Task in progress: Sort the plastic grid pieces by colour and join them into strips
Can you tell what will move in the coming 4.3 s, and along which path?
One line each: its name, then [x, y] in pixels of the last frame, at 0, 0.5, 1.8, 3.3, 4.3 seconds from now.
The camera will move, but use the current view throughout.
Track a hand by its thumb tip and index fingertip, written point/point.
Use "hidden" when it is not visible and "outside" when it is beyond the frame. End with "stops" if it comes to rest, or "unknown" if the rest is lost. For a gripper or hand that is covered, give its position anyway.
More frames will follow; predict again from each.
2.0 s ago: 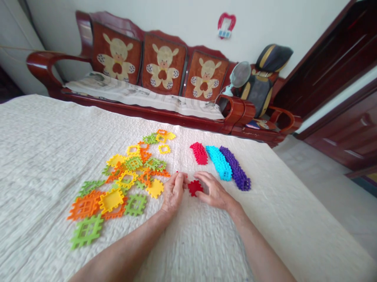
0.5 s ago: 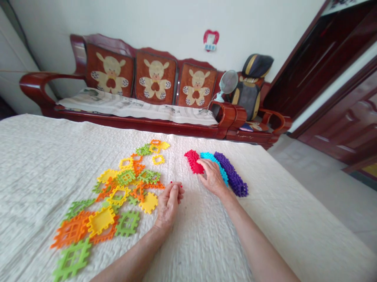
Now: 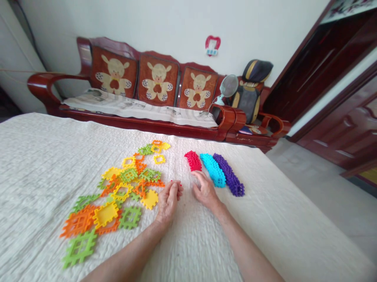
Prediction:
red solid grid piece: hidden [174, 190] [179, 187] [198, 174] [198, 171]
left hand: [177, 183]/[181, 185] [165, 199]/[171, 195] [168, 191]/[172, 181] [170, 187]/[174, 180] [169, 186]/[175, 180]
right hand: [196, 183]/[191, 172] [186, 187]/[182, 182] [178, 192]/[184, 182] [200, 180]/[198, 168] [185, 182]/[178, 179]

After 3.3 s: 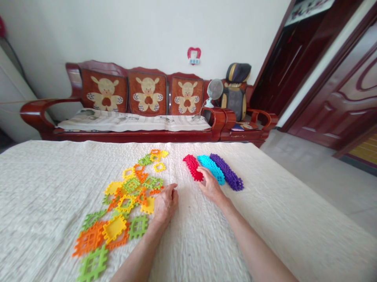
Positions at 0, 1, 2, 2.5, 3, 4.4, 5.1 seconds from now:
green grid piece: [145, 161] [145, 161] [145, 161] [145, 161] [145, 161] [145, 159] [162, 165]
left hand: [173, 192]/[176, 186] [172, 191]/[176, 185] [170, 193]/[172, 188] [170, 193]/[171, 192] [154, 178]/[155, 178] [142, 161]/[145, 153] [159, 165]/[162, 152]
right hand: [201, 181]/[196, 170] [187, 186]/[179, 184] stops

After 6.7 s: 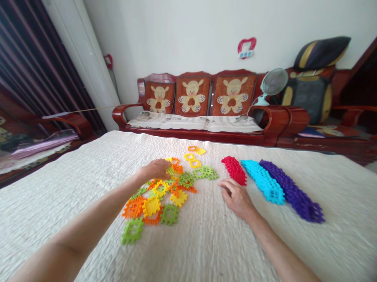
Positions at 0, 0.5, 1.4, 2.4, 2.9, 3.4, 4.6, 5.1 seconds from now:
green lattice grid piece: [186, 179] [188, 177] [190, 176] [196, 178] stops
green window grid piece: [133, 230] [133, 230] [133, 230] [133, 230] [133, 230] [133, 230] [123, 235] [154, 216]
green grid piece: [139, 193] [139, 193] [139, 193] [139, 193] [138, 193] [136, 193] [126, 195] [140, 185]
left hand: [170, 176]/[171, 167] [188, 185]/[192, 171] [184, 187]/[194, 173] [171, 179]/[175, 168] [181, 168]/[184, 161] [141, 191]/[141, 187] [129, 186]/[130, 186] [143, 183]/[145, 178]
right hand: [225, 189]/[218, 187] [225, 188]/[218, 187] [223, 188]/[218, 185] [223, 188]/[219, 185] [223, 188]/[219, 185] [224, 187]/[219, 185] [116, 251]/[115, 238] [158, 216]/[152, 209]

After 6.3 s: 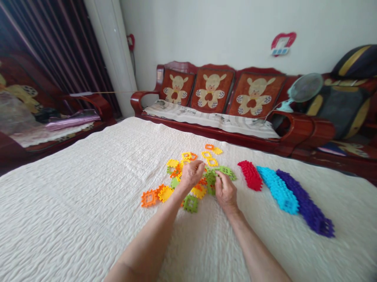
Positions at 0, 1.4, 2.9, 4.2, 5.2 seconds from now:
orange lattice grid piece: [149, 199] [151, 200] [188, 183] stops
yellow solid grid piece: [166, 193] [166, 194] [199, 176] stops
left hand: [201, 165]/[204, 167] [167, 185]/[163, 176] [181, 151]/[182, 158] [183, 150]/[185, 155] [184, 151]/[185, 156]
right hand: [219, 179]/[215, 172] [222, 178]/[218, 172] [225, 177]/[221, 172] [231, 162]/[229, 160] [226, 164]/[221, 159]

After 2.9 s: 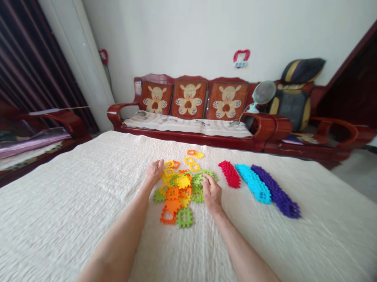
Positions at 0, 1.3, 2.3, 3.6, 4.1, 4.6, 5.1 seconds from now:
green frame grid piece: hidden [205, 164] [205, 165] [200, 188] stops
left hand: [162, 160]/[164, 167] [165, 159]/[168, 164] [165, 159]/[168, 164] [166, 160]/[168, 164] stops
right hand: [206, 180]/[203, 175] [212, 164]/[210, 162] [208, 167]/[203, 163] [206, 185]/[204, 185] [205, 185]/[203, 184] [206, 183]/[204, 181] [209, 180]/[206, 180]

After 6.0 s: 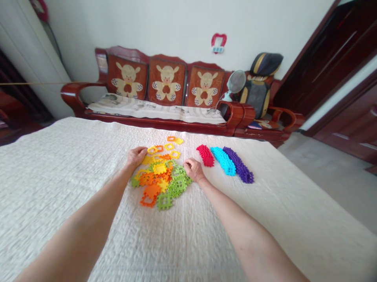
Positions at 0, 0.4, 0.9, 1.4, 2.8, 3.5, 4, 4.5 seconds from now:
green frame grid piece: [181, 170] [181, 170] [180, 170] [181, 169] [188, 160] [188, 149] stops
right hand: [186, 165]/[184, 167] [186, 165]/[183, 166] [186, 166]/[184, 167] [183, 172]/[179, 166] [189, 164]/[184, 158] [192, 151]/[188, 146] [191, 156]/[187, 149] [191, 152]/[187, 149]

